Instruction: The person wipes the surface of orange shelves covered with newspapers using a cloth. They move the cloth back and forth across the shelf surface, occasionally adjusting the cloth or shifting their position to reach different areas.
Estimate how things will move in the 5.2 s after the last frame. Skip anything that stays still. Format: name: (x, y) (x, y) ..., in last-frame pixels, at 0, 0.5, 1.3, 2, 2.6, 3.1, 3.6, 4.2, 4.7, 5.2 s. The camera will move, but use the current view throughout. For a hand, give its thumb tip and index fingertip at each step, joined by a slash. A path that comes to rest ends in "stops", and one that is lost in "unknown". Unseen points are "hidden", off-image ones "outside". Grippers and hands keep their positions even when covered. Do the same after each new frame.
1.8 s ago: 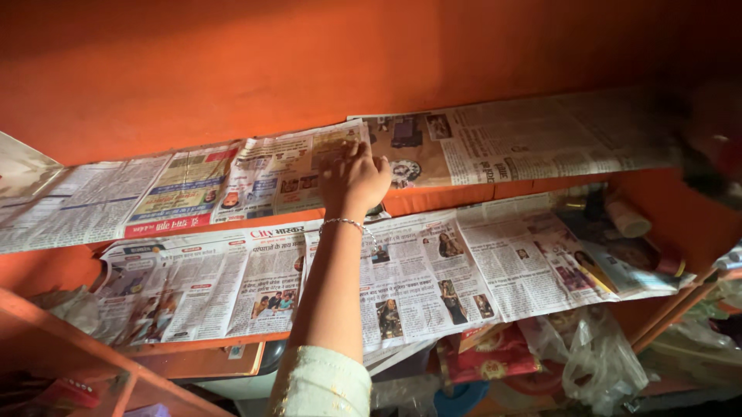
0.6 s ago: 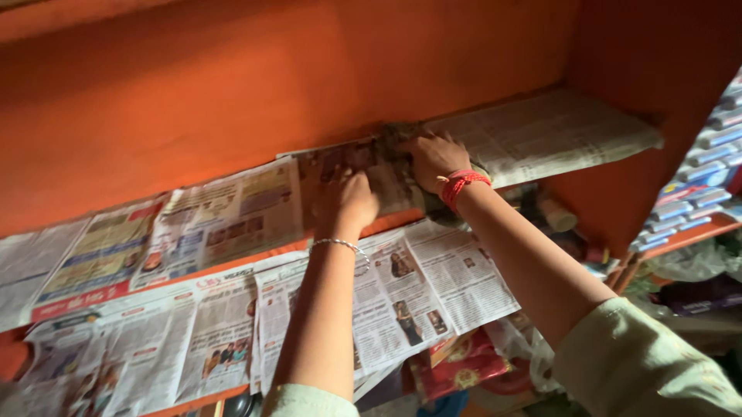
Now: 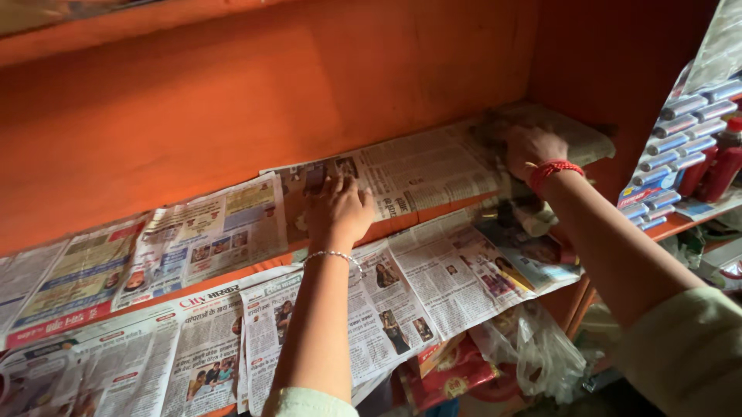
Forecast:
olive plaid cloth: (517, 168) (315, 205) (294, 217) (186, 268) (284, 221) (196, 258) (304, 210) (251, 241) (348, 199) (352, 198)
left hand: (367, 190)/(349, 173) (248, 217)/(234, 202) (189, 249)/(175, 234) (181, 255)/(163, 235) (180, 251)/(162, 230) (159, 246)/(152, 234) (168, 249)/(156, 232) (167, 251)/(166, 248) (167, 243)/(153, 223) (268, 214)/(254, 199)
right hand: (508, 145)/(489, 132) (312, 189)/(281, 174) (284, 209)/(269, 196) (153, 243)/(135, 238) (265, 200)/(250, 192) (162, 235)/(150, 226) (282, 190)/(267, 187) (218, 224)/(193, 210) (322, 180)/(306, 174) (336, 186)/(315, 167)

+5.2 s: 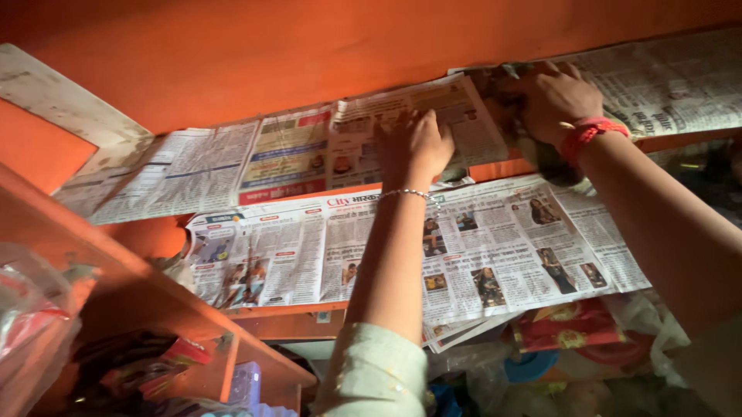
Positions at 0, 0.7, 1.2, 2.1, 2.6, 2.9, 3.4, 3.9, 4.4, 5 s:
olive plaid cloth: (536, 123) (563, 121) (593, 115) (689, 106) (545, 133) (599, 114) (693, 97) (535, 128) (591, 107) (740, 88)
left hand: (443, 129)/(424, 112) (435, 125)/(416, 108) (472, 108)/(457, 109) (475, 115)/(461, 114) (483, 116)/(461, 118) (475, 114)/(460, 108) (474, 115)/(459, 105) (478, 118)/(455, 126) (470, 117)/(458, 108) (470, 116)/(458, 106)
right hand: (520, 106)/(498, 82) (543, 96)/(516, 87) (576, 87)/(546, 77) (673, 71)/(634, 58) (518, 111)/(494, 94) (574, 95)/(544, 83) (682, 51)/(662, 48) (514, 115)/(494, 97) (584, 83)/(565, 71) (706, 55)/(684, 49)

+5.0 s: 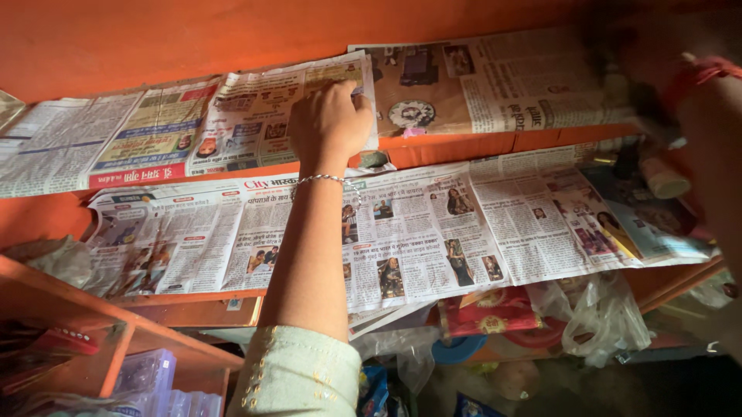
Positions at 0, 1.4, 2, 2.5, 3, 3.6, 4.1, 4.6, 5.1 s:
olive plaid cloth: (632, 81) (484, 106) (609, 90) (691, 88) (612, 81) (462, 108) (454, 110) (434, 115) (458, 161)
left hand: (359, 96)/(352, 85) (358, 99)/(350, 92) (357, 97)/(351, 88) (358, 95)/(352, 86) (358, 96)/(351, 95) (354, 98)/(344, 102) (376, 110)/(353, 109) (383, 117)/(361, 111) (402, 122)/(402, 109)
right hand: (602, 45)/(586, 38) (484, 77)/(451, 60) (601, 38)/(582, 30) (660, 35)/(647, 20) (525, 31)/outside (437, 87)/(434, 70) (430, 97)/(431, 67) (428, 120)/(417, 93) (460, 163)/(435, 133)

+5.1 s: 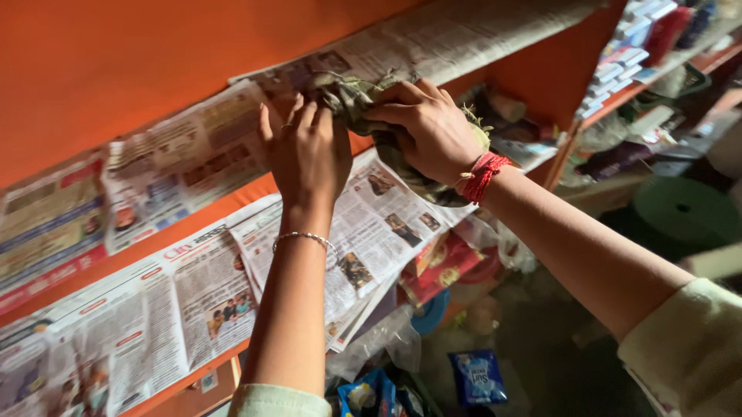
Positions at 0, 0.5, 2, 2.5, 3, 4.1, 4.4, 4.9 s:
olive plaid cloth: (394, 133) (508, 169) outside outside outside outside outside outside
left hand: (332, 119)/(327, 108) (472, 151)/(473, 139) outside outside outside (740, 354)/(716, 349) (734, 355)/(719, 347) outside/(723, 350)
right hand: (397, 134)/(367, 116) (516, 178)/(494, 151) outside outside outside outside outside outside

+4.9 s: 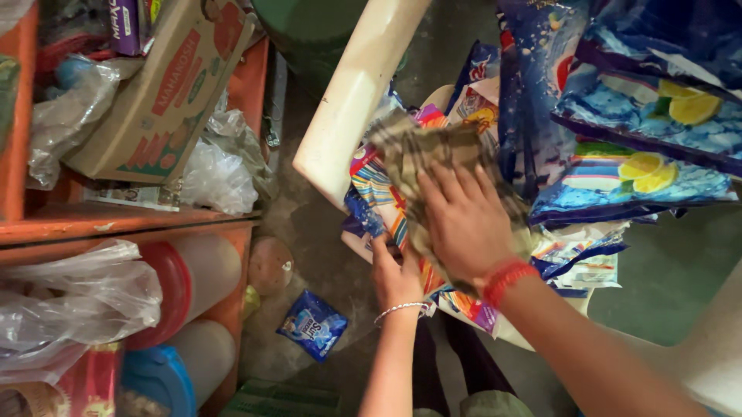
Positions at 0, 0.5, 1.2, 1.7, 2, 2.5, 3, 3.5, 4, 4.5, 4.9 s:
olive plaid cloth: (443, 185) (435, 197) (420, 208) (415, 188) (423, 194) (442, 186) (470, 234) (506, 397) hidden hidden hidden
multicolored striped detergent packet: (408, 203) (408, 203) (408, 203) (408, 203) (408, 203) (301, 229) (308, 242) hidden hidden hidden hidden
left hand: (410, 240)/(396, 233) (408, 246)/(395, 233) (406, 235)/(395, 225) (406, 226)/(397, 232) (405, 224)/(397, 230) (411, 230)/(405, 236) (425, 239)/(408, 245) (411, 370)/(332, 315) unknown
right hand: (431, 211)/(425, 171) (422, 242)/(407, 200) (434, 257)/(411, 219) (411, 202)/(399, 175) (421, 230)/(409, 196) (429, 222)/(439, 179) (450, 230)/(481, 173) (489, 362)/(512, 282) unknown

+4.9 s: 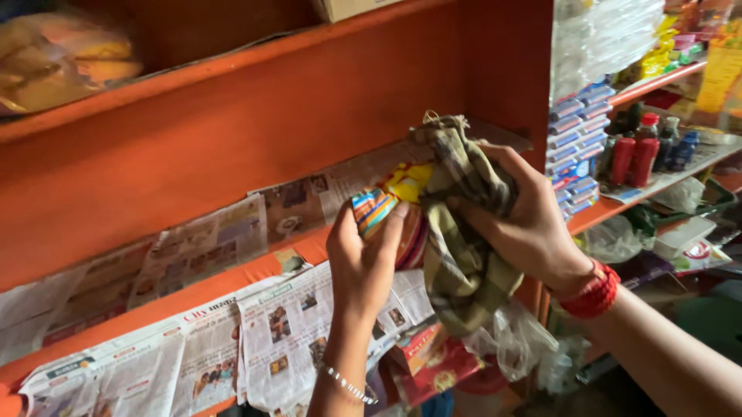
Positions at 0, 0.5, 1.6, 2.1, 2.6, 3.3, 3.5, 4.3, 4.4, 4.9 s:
olive plaid cloth: (466, 226) (419, 169) (428, 169) (423, 172) (363, 160) (402, 164) (395, 172) (406, 156) (406, 158) (422, 158)
multicolored striped detergent packet: (394, 208) (377, 157) (380, 177) (382, 166) (396, 148) (377, 163) (383, 158) (374, 160) (373, 160) (390, 157)
left hand: (399, 206)/(388, 202) (376, 158)/(361, 150) (348, 152)/(341, 145) (381, 160)/(355, 142) (377, 176)/(355, 164) (376, 168)/(359, 149) (375, 167)/(361, 152) (380, 161)/(358, 146) (379, 161)/(358, 147) (386, 170)/(369, 148)
right hand: (455, 205)/(463, 151) (413, 149)/(424, 125) (414, 145)/(417, 121) (414, 157)/(408, 146) (355, 149)/(355, 146) (386, 160)/(386, 149) (380, 167)/(377, 162) (391, 140)/(390, 136) (391, 141)/(379, 135) (407, 154)/(395, 148)

